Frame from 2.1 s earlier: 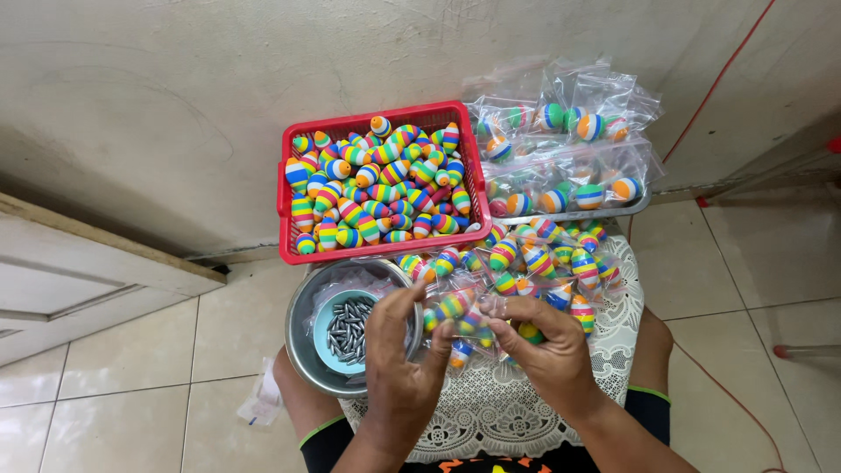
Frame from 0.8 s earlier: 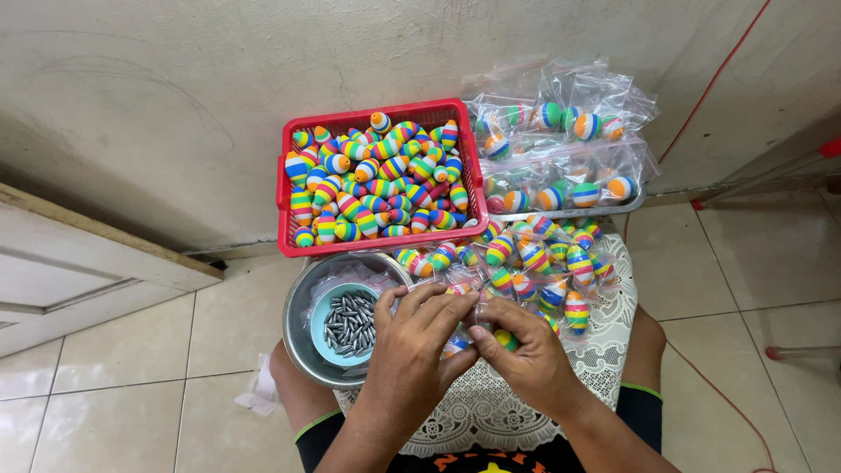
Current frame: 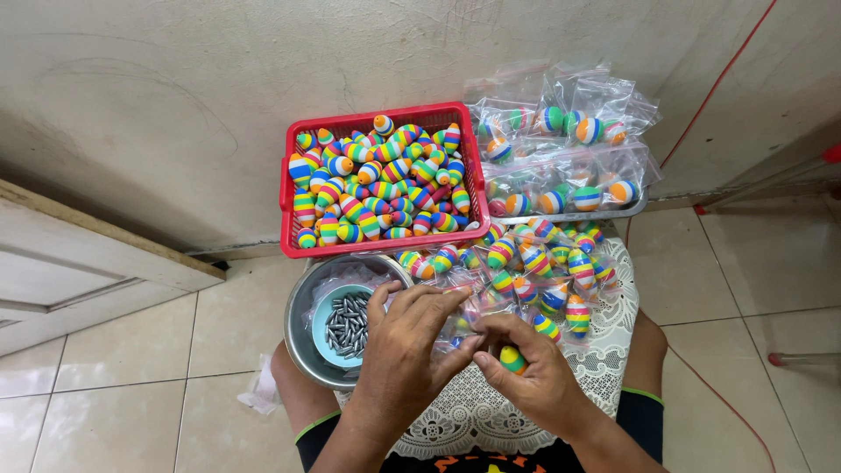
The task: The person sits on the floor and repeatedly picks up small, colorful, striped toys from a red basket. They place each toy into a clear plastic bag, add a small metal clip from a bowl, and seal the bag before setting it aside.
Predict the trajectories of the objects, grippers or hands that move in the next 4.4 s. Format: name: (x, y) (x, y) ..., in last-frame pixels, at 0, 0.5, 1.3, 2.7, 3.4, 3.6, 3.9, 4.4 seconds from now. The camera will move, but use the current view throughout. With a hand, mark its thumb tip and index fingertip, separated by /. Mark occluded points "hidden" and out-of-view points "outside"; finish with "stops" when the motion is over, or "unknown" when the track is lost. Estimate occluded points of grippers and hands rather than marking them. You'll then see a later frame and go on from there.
rainbow-striped oval toy: (513, 359) (509, 363) (513, 343) (484, 330) (470, 332) (453, 337) (440, 333) (432, 332)
small clear zip bag: (465, 328) (459, 331) (439, 328) (447, 348) (447, 345) (452, 338) (446, 329) (439, 329)
left hand: (481, 338)/(469, 292) (478, 347)/(468, 306) (457, 327)/(439, 299) (485, 350)/(468, 316) (476, 349)/(464, 318) (479, 342)/(466, 313) (466, 341)/(450, 294) (456, 335)/(450, 298)
right hand: (478, 358)/(473, 331) (477, 360)/(469, 346) (515, 333)/(500, 312) (474, 353)/(512, 334) (463, 359)/(491, 340) (458, 359)/(472, 340) (466, 335)/(460, 331) (466, 338)/(456, 333)

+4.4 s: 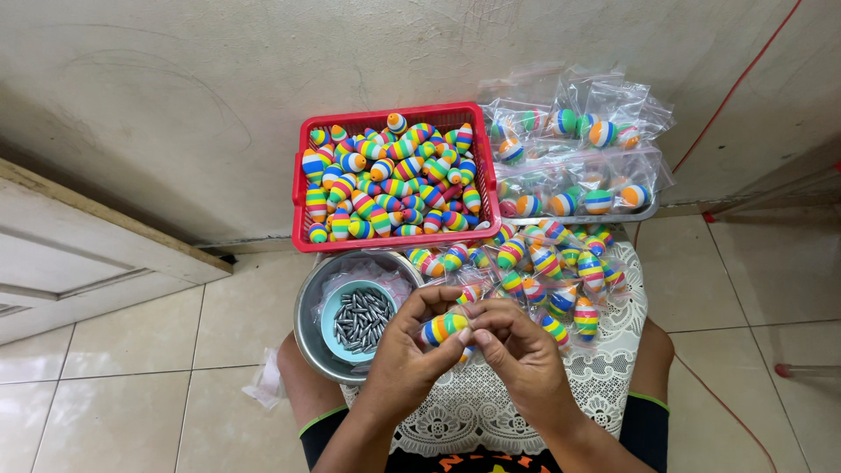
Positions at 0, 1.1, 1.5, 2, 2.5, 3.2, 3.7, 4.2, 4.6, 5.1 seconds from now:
rainbow-striped oval toy: (444, 328) (440, 324) (444, 327) (441, 325) (439, 324) (439, 323) (436, 318) (417, 311) (402, 305) (429, 324)
small clear zip bag: (451, 326) (452, 322) (453, 323) (458, 317) (459, 323) (457, 320) (451, 321) (449, 327) (415, 299) (444, 320)
left hand: (468, 332)/(462, 296) (461, 319)/(457, 316) (465, 322)/(463, 320) (464, 315)/(465, 320) (469, 322)/(465, 324) (465, 321)/(463, 325) (453, 314)/(454, 320) (441, 310)/(441, 316) (401, 289)/(405, 293) (432, 307)/(436, 314)
right hand: (478, 336)/(468, 330) (474, 340)/(477, 324) (468, 335)/(473, 338) (470, 326)/(469, 324) (470, 327)/(471, 331) (468, 330)/(467, 333) (462, 337)/(465, 344) (462, 346)/(467, 354) (461, 348)/(468, 358) (464, 335)/(467, 320)

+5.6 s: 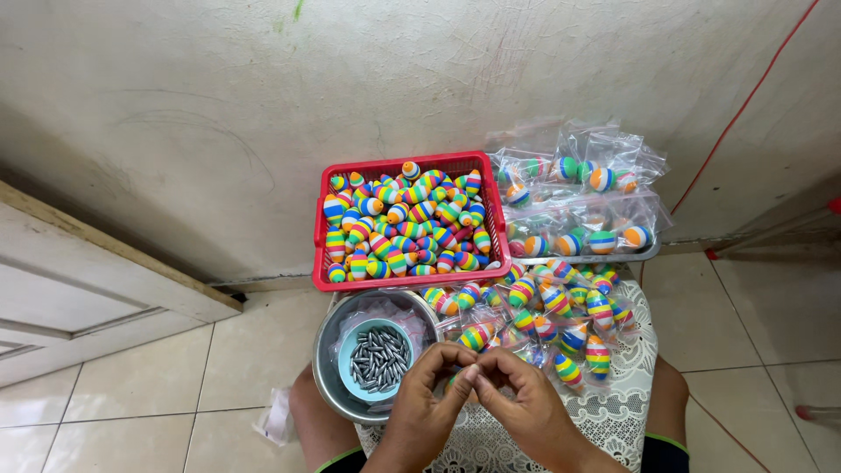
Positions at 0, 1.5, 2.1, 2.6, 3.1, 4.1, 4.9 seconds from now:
rainbow-striped oval toy: hidden (526, 330) (590, 289) (516, 320) (517, 330) stops
small clear zip bag: (467, 372) (527, 330) (591, 289) (518, 316) (517, 327) stops
left hand: (476, 369)/(475, 366) (464, 363)/(463, 353) (435, 359)/(431, 347) (520, 399)/(509, 377) (522, 399)/(514, 374) (414, 361)/(404, 344) (405, 334)/(408, 327)
right hand: (470, 376)/(470, 384) (543, 345)/(537, 343) (610, 300)/(611, 294) (516, 303)/(516, 289) (573, 345)/(567, 333) (490, 449)/(489, 440) (488, 446)/(487, 440)

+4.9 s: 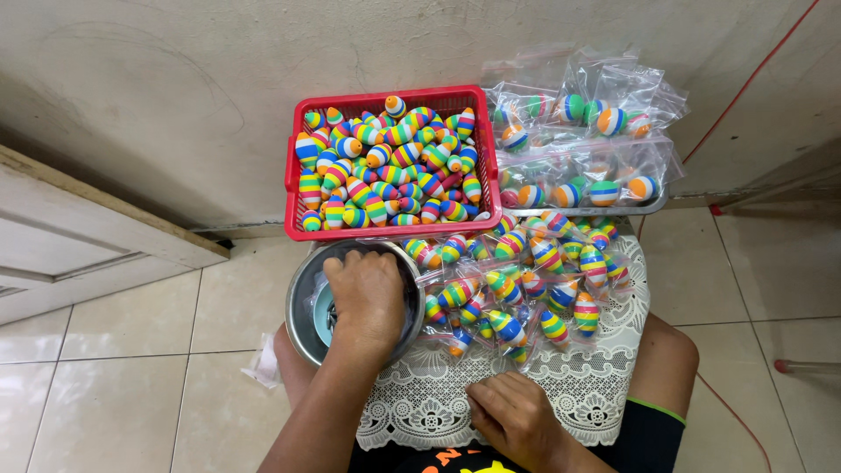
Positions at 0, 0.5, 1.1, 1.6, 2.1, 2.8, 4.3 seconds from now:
small clear zip bag: hidden hidden (387, 268) (388, 273) (454, 299) (451, 303) (477, 344)
left hand: (388, 286)/(392, 279) (394, 260)/(383, 253) (384, 269)/(379, 266) (377, 262)/(382, 264) (442, 301)/(441, 296) (466, 326)/(448, 316) (498, 360)/(492, 312)
right hand: (467, 400)/(466, 394) (467, 399)/(466, 393) (466, 399)/(466, 391) (466, 398)/(465, 390) (470, 324)/(468, 317) (485, 319)/(485, 309) (523, 361)/(511, 329)

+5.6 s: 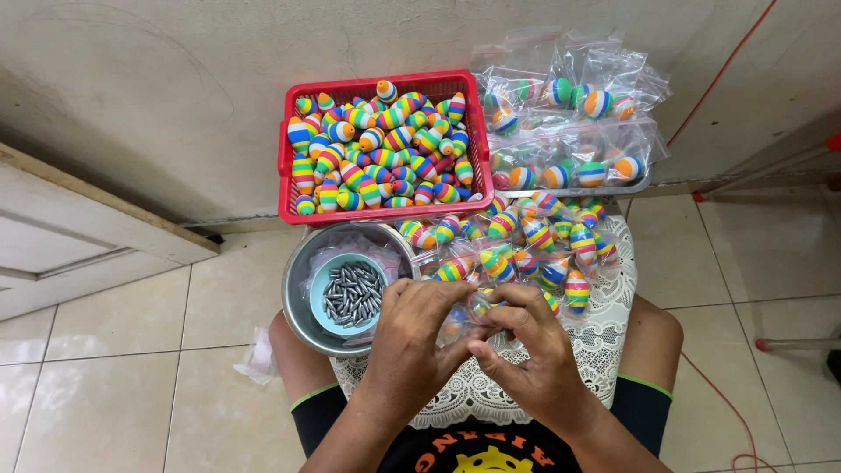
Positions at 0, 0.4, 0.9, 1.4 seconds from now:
right hand: (475, 346)/(481, 324) (471, 350)/(474, 335) (466, 348)/(475, 304) (463, 344)/(476, 302)

